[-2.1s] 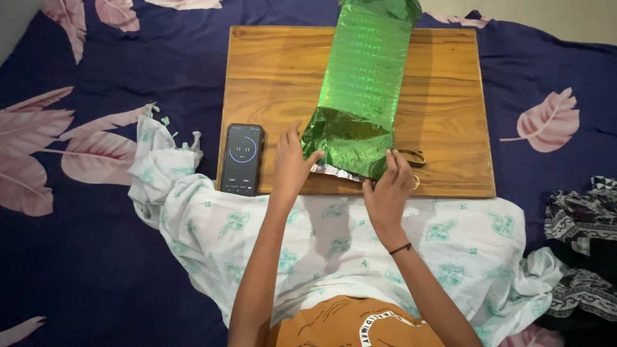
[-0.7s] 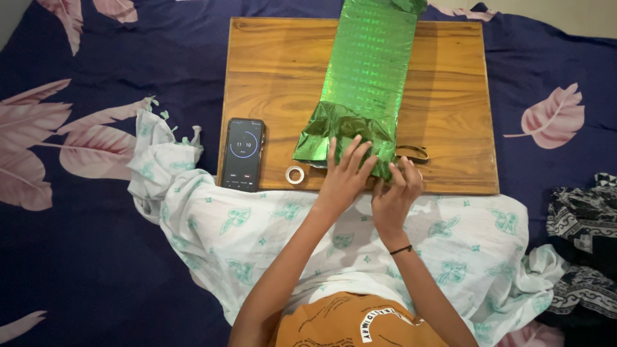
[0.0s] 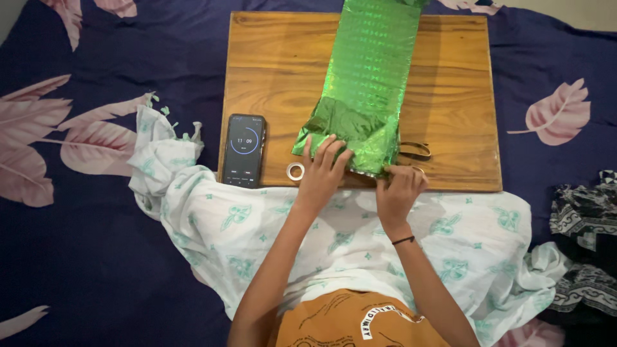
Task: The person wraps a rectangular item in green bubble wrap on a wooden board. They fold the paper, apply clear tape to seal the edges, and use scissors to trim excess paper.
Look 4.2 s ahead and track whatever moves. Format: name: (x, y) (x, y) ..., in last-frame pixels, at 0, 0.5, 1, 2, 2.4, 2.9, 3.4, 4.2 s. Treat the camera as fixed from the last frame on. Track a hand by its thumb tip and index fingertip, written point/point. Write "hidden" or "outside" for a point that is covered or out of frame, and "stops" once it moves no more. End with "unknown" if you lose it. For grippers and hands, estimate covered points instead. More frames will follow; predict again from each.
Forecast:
left hand: (341, 164)/(348, 152) (342, 160)/(328, 138) (344, 108)/(362, 88) (343, 104)/(363, 84) (337, 125)/(362, 97) (351, 141)/(355, 129) (341, 145)/(344, 135) (341, 139)/(344, 129)
right hand: (383, 175)/(389, 169) (381, 184)/(404, 172) (378, 123)/(393, 89) (380, 137)/(419, 109) (390, 134)/(412, 119) (358, 151)/(359, 130) (372, 161)/(371, 137) (372, 149)/(368, 136)

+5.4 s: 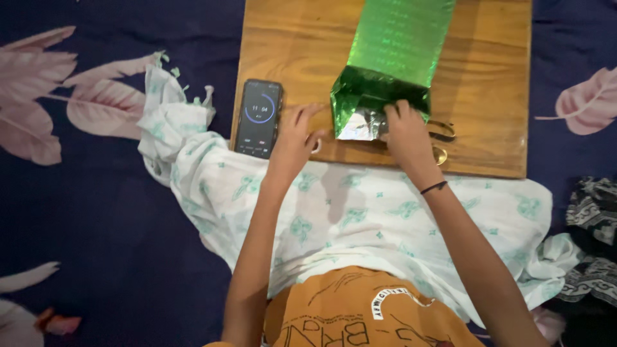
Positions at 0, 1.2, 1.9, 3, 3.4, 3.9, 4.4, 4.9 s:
box wrapped in shiny green foil: (395, 53) (380, 58) stops
small roll of clear tape: (315, 145) (348, 152) (353, 155) (345, 159) (347, 157) (343, 156) (346, 156) (355, 159)
left hand: (324, 134)/(319, 106) (339, 155)/(342, 140) (340, 154)/(344, 147) (339, 165)/(341, 149) (349, 163)/(349, 145) (337, 150)/(345, 144) (337, 155)/(341, 145) (350, 162)/(354, 147)
right hand: (382, 138)/(387, 109) (343, 164)/(351, 155) (351, 168)/(357, 158) (342, 175)/(349, 161) (345, 172)/(349, 162) (343, 169)/(341, 161) (341, 170)/(348, 160) (349, 170)/(353, 160)

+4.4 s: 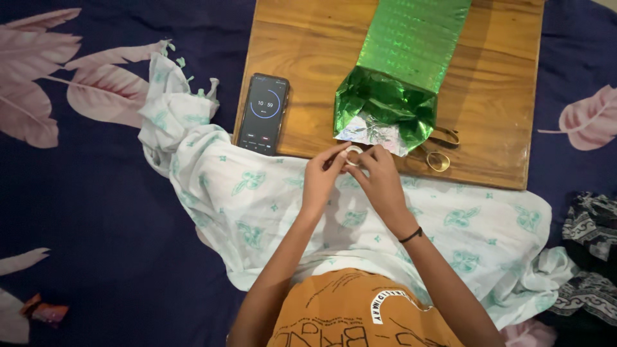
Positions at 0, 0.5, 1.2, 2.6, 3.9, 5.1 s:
small roll of clear tape: (353, 155) (362, 158) (387, 164) (386, 160) (382, 149) (396, 126)
left hand: (344, 153)/(349, 144) (357, 161)/(361, 146) (383, 179)/(391, 150) (375, 162)/(383, 144) (379, 143)/(378, 143) (382, 128)/(385, 112)
right hand: (347, 169)/(355, 159) (355, 170)/(361, 159) (396, 158)/(389, 160) (386, 162)/(384, 165) (392, 159)/(383, 149) (401, 142)/(395, 132)

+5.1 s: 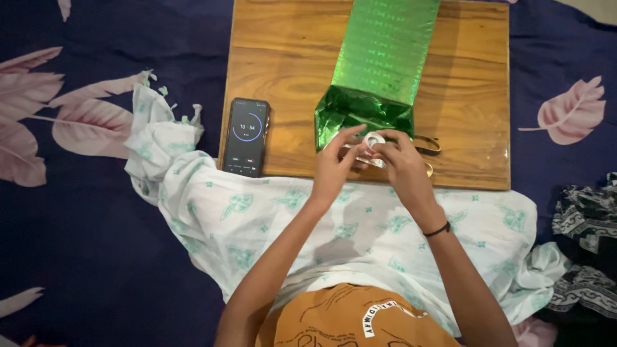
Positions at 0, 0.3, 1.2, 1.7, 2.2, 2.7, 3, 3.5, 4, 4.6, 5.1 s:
scissors with brass handles: (425, 152) (425, 152) (425, 152) (425, 152) (425, 152) (425, 152) (425, 152) (422, 150) (425, 155) (491, 156) (379, 140)
left hand: (361, 146)/(362, 130) (357, 141)/(358, 139) (347, 127)/(350, 119) (358, 137)/(354, 131) (353, 143)/(344, 135) (347, 133)/(354, 122) (354, 127)/(368, 106) (352, 123)/(364, 114) (350, 131)/(361, 110) (352, 118)/(360, 106) (343, 117)/(351, 110)
right hand: (381, 157)/(374, 148) (376, 155)/(371, 146) (374, 145)/(371, 138) (372, 151)/(370, 143) (362, 147)/(370, 141) (364, 142)/(370, 148) (364, 141)/(377, 131) (426, 164)/(425, 138) (442, 172)/(435, 149) (469, 194)/(498, 175) (381, 177)/(407, 138)

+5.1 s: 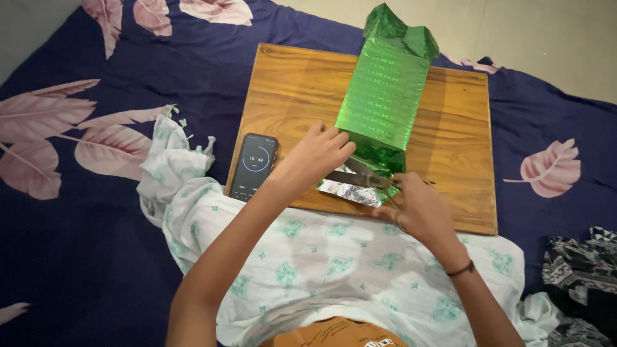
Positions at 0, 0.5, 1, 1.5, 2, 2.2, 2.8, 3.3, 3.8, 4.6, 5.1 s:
box wrapped in shiny green foil: (383, 101) (383, 101) (383, 101) (383, 101) (383, 101) (383, 101) (383, 101) (383, 101) (370, 113) (374, 114) (376, 112)
small roll of clear tape: hidden hidden (292, 177) (290, 160) stops
scissors with brass handles: (370, 179) (325, 171) (322, 176) (345, 164) (446, 170) (447, 162) stops
left hand: (337, 157)/(345, 151) (290, 155)/(300, 141) (281, 164)/(289, 155) (298, 137)/(288, 134) (339, 167)/(329, 166) (356, 185)/(345, 185) (363, 214)/(359, 212) (325, 199)/(339, 178) (327, 192)/(330, 185) (323, 181)/(344, 161) (326, 184)/(341, 165)
right hand: (371, 213)/(396, 178) (333, 197)/(345, 169) (325, 195)/(340, 177) (347, 194)/(364, 182) (435, 198)/(454, 190) (440, 192)/(448, 179) (378, 212)/(375, 211) (375, 208)/(386, 186) (350, 183)/(360, 160) (373, 190)/(379, 163) (359, 187)/(365, 167)

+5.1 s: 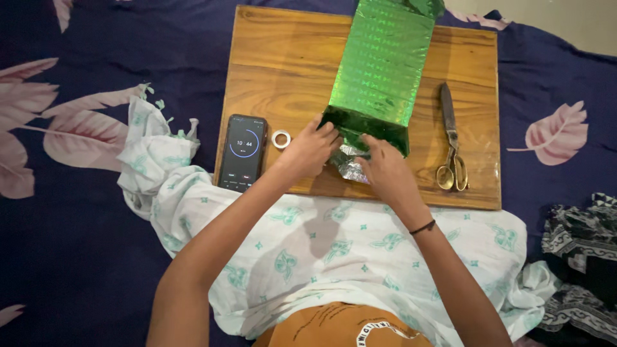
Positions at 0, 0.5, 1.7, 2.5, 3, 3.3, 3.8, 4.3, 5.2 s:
left hand: (322, 157)/(337, 136) (334, 143)/(341, 134) (341, 101)/(340, 92) (303, 145)/(308, 134) (310, 143)/(316, 136) (307, 143)/(320, 135) (311, 148)/(318, 140) (313, 145)/(319, 142) (317, 126)/(326, 115)
right hand: (357, 161)/(365, 138) (355, 152)/(369, 129) (405, 121)/(424, 95) (382, 168)/(387, 149) (379, 163)/(375, 147) (371, 172)/(377, 153) (373, 167)/(376, 151) (384, 165)/(379, 156) (385, 146)/(391, 129)

